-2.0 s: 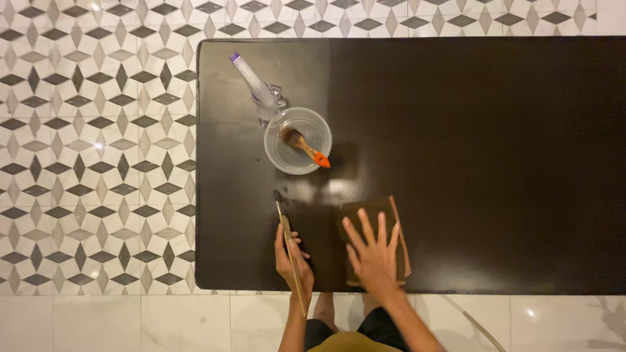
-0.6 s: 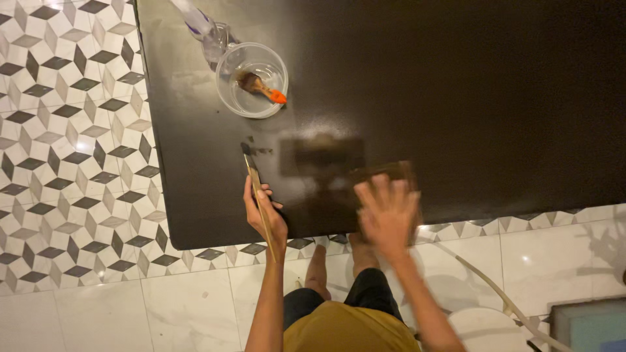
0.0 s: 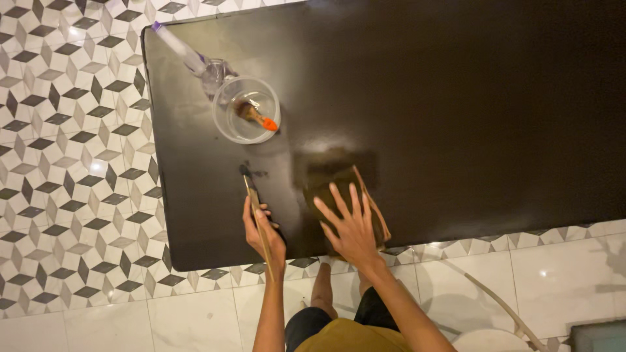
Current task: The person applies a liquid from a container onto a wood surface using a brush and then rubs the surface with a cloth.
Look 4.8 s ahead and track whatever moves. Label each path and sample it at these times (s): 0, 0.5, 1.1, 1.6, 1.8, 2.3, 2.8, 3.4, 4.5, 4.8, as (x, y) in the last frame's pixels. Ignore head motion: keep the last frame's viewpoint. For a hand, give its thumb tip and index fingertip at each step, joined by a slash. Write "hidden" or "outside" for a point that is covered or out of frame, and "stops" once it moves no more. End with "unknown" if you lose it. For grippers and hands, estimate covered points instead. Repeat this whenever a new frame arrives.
folded brown cloth: (346, 209) (444, 134) (471, 118) (395, 152) (464, 72) (403, 112) (391, 32) (427, 30) (361, 198) (407, 129)
long wooden paintbrush: (258, 219) (268, 222) (267, 218) (264, 209) (264, 210) (260, 200) (264, 201) (268, 209) (263, 216) (262, 219)
left hand: (259, 210)/(249, 196) (264, 209)/(254, 198) (259, 203)/(248, 196) (258, 197)/(245, 192) (258, 198)/(244, 194) (259, 193)/(246, 191) (262, 192)/(247, 191) (261, 199)/(247, 194) (258, 203)/(245, 194) (257, 207)/(244, 199)
right hand: (322, 224)/(317, 199) (418, 124)/(434, 100) (452, 109)/(465, 86) (383, 165)/(373, 140) (447, 67)/(455, 43) (380, 128)/(375, 98) (363, 39)/(364, 17) (397, 23)/outside (346, 218)/(334, 188) (385, 128)/(394, 103)

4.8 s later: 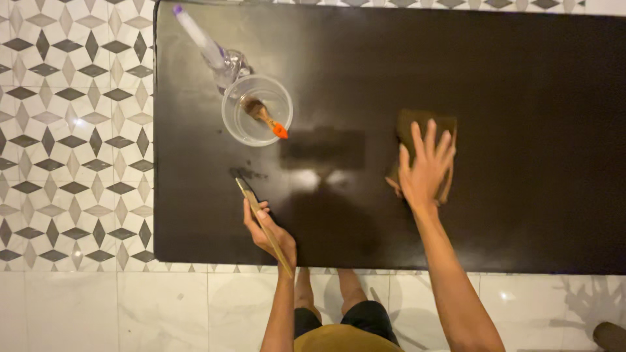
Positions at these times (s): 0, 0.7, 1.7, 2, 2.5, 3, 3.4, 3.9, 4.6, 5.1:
folded brown cloth: (425, 154) (426, 188) (331, 225) (391, 234) (346, 200) (432, 159) (342, 205) (384, 105) (392, 100) (359, 172)
long wooden paintbrush: (262, 223) (257, 226) (255, 234) (254, 232) (259, 233) (259, 229) (260, 230) (262, 231) (234, 206) (236, 204)
left hand: (260, 210)/(247, 199) (258, 222)/(251, 205) (256, 226)/(249, 209) (256, 223)/(249, 206) (259, 224)/(251, 207) (260, 218)/(253, 203) (261, 216)/(254, 201) (261, 218)/(252, 205) (230, 195)/(220, 184) (234, 190)/(223, 181)
right hand: (403, 148)/(417, 125) (404, 181)/(419, 159) (309, 223)/(316, 198) (373, 235)/(386, 212) (321, 199)/(327, 174) (411, 148)/(430, 126) (321, 220)/(316, 191) (356, 99)/(368, 73) (370, 93)/(381, 66) (342, 188)/(338, 156)

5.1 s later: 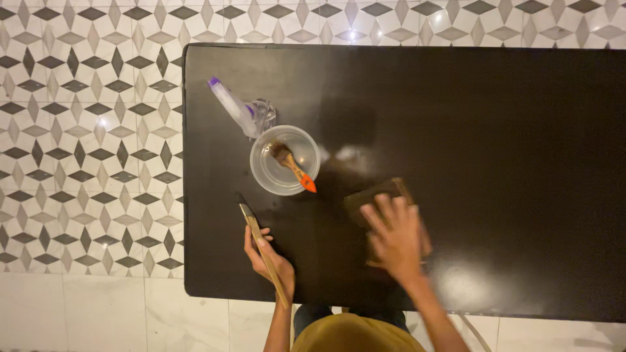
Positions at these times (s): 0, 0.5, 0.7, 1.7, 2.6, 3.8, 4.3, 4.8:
folded brown cloth: (387, 221) (381, 127) (365, 200) (379, 242) (367, 221) (253, 238) stops
long wooden paintbrush: (263, 252) (267, 253) (266, 253) (348, 287) (388, 252) (338, 183) (295, 166) (291, 162)
clear plastic container: (285, 160) (285, 160) (285, 160) (285, 160) (285, 160) (304, 153) (260, 137) (252, 133)
orange-tipped brush: (293, 167) (293, 167) (293, 167) (293, 167) (293, 167) (309, 161) (264, 144) (258, 139)
spray bottle with purple nozzle: (248, 114) (248, 114) (248, 114) (248, 114) (248, 114) (268, 114) (200, 129) (186, 126)
left hand: (261, 238)/(249, 227) (265, 240)/(252, 228) (264, 242)/(252, 229) (356, 288)/(363, 276) (364, 218)/(345, 197) (289, 120)/(276, 98) (236, 129)/(214, 113) (225, 126)/(212, 117)
right hand: (368, 234)/(365, 203) (354, 128)/(358, 99) (341, 207)/(342, 179) (353, 284)/(360, 256) (382, 237)/(395, 229) (323, 168)/(338, 163) (282, 154)/(294, 146) (277, 148)/(290, 140)

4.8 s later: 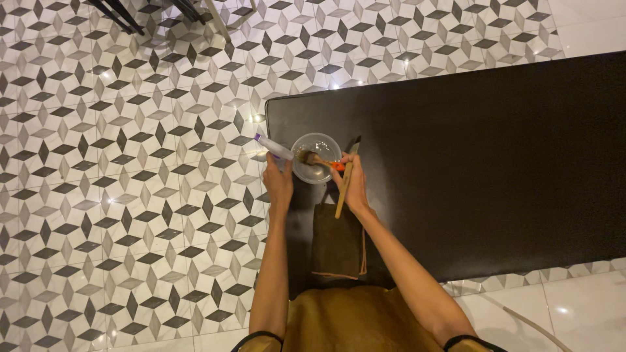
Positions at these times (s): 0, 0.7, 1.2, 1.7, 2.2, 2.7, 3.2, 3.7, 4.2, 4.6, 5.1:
folded brown cloth: (338, 242) (338, 242) (338, 242) (338, 242) (345, 240) (357, 215) (352, 215) (349, 216) (346, 222) (335, 203) (332, 204)
long wooden paintbrush: (346, 179) (416, 171) (466, 158) (519, 164) (463, 151) (499, 161) (528, 175) (511, 177) (523, 191) (415, 202) (374, 148)
clear plastic container: (316, 158) (382, 156) (438, 141) (447, 134) stops
orange-tipped brush: (325, 161) (392, 156) (445, 142) (461, 137) stops
spray bottle with purple nozzle: (278, 154) (354, 142) (421, 123) (413, 132) stops
left hand: (290, 157)/(277, 152) (358, 152)/(346, 136) (417, 137)/(407, 125) (396, 163)/(376, 141) (326, 221)/(319, 203) (336, 192)/(325, 179) (344, 200)/(334, 183) (343, 201)/(333, 184) (338, 201)/(326, 187) (311, 181)/(299, 170) (325, 198)/(308, 180)
right hand: (333, 169)/(344, 161) (416, 154)/(416, 153) (456, 148)/(470, 141) (504, 140)/(503, 134) (446, 150)/(449, 147) (484, 150)/(480, 151) (511, 161)/(506, 164) (493, 169)/(493, 161) (507, 181)/(502, 171) (405, 196)/(404, 186) (372, 146)/(377, 134)

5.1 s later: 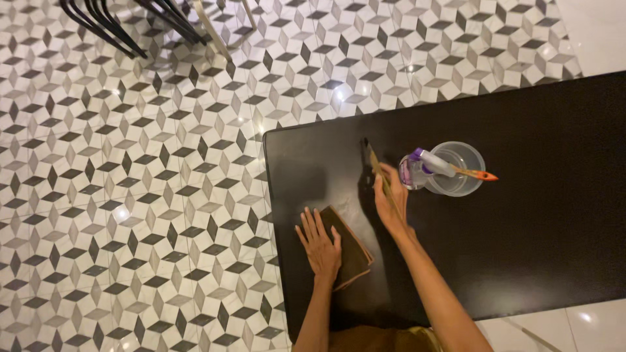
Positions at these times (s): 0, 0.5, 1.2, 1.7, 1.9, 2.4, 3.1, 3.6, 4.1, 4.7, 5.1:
folded brown cloth: (342, 248) (342, 244) (341, 245) (341, 245) (340, 245) (338, 248) (340, 247) (340, 246) (339, 250) (340, 263) (339, 257)
long wooden paintbrush: (381, 178) (350, 169) (365, 163) (342, 165) (352, 166) (317, 169) (328, 166) (347, 162) (319, 173) (294, 169) (317, 173)
left hand: (332, 228)/(314, 210) (332, 229)/(315, 210) (332, 230)/(315, 211) (332, 230)/(316, 211) (332, 230)/(316, 211) (332, 229)/(316, 211) (332, 230)/(316, 211) (333, 230)/(317, 212) (336, 230)/(318, 212) (344, 236)/(319, 218) (337, 232)/(317, 214)
right hand: (379, 176)/(383, 164) (349, 167)/(349, 158) (365, 159)/(365, 150) (341, 166)/(341, 153) (351, 165)/(351, 152) (317, 170)/(317, 156) (326, 172)/(328, 159) (345, 166)/(348, 156) (316, 173)/(317, 159) (294, 175)/(293, 160) (313, 174)/(316, 160)

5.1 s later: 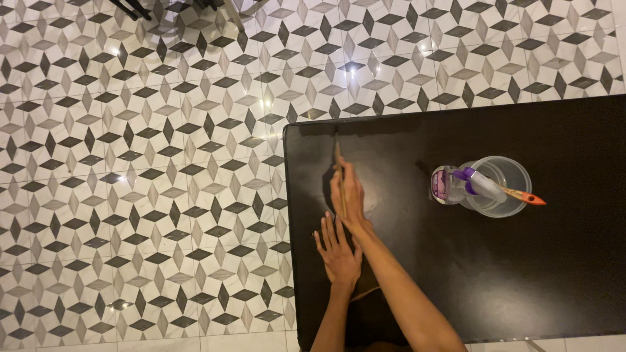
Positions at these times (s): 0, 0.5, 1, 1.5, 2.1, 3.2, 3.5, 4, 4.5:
folded brown cloth: (360, 268) (360, 260) (359, 267) (360, 255) (360, 256) (361, 256) (361, 256) (362, 258) (362, 269)
long wooden paintbrush: (340, 174) (360, 177) (326, 184) (395, 181) (407, 180) (398, 191) (408, 193) (368, 194) (338, 198)
right hand: (336, 175)/(340, 160) (358, 180)/(360, 169) (324, 184)/(324, 169) (390, 180)/(395, 167) (406, 178)/(408, 165) (397, 189)/(399, 175) (407, 193)/(409, 179) (367, 192)/(367, 180) (337, 197)/(337, 182)

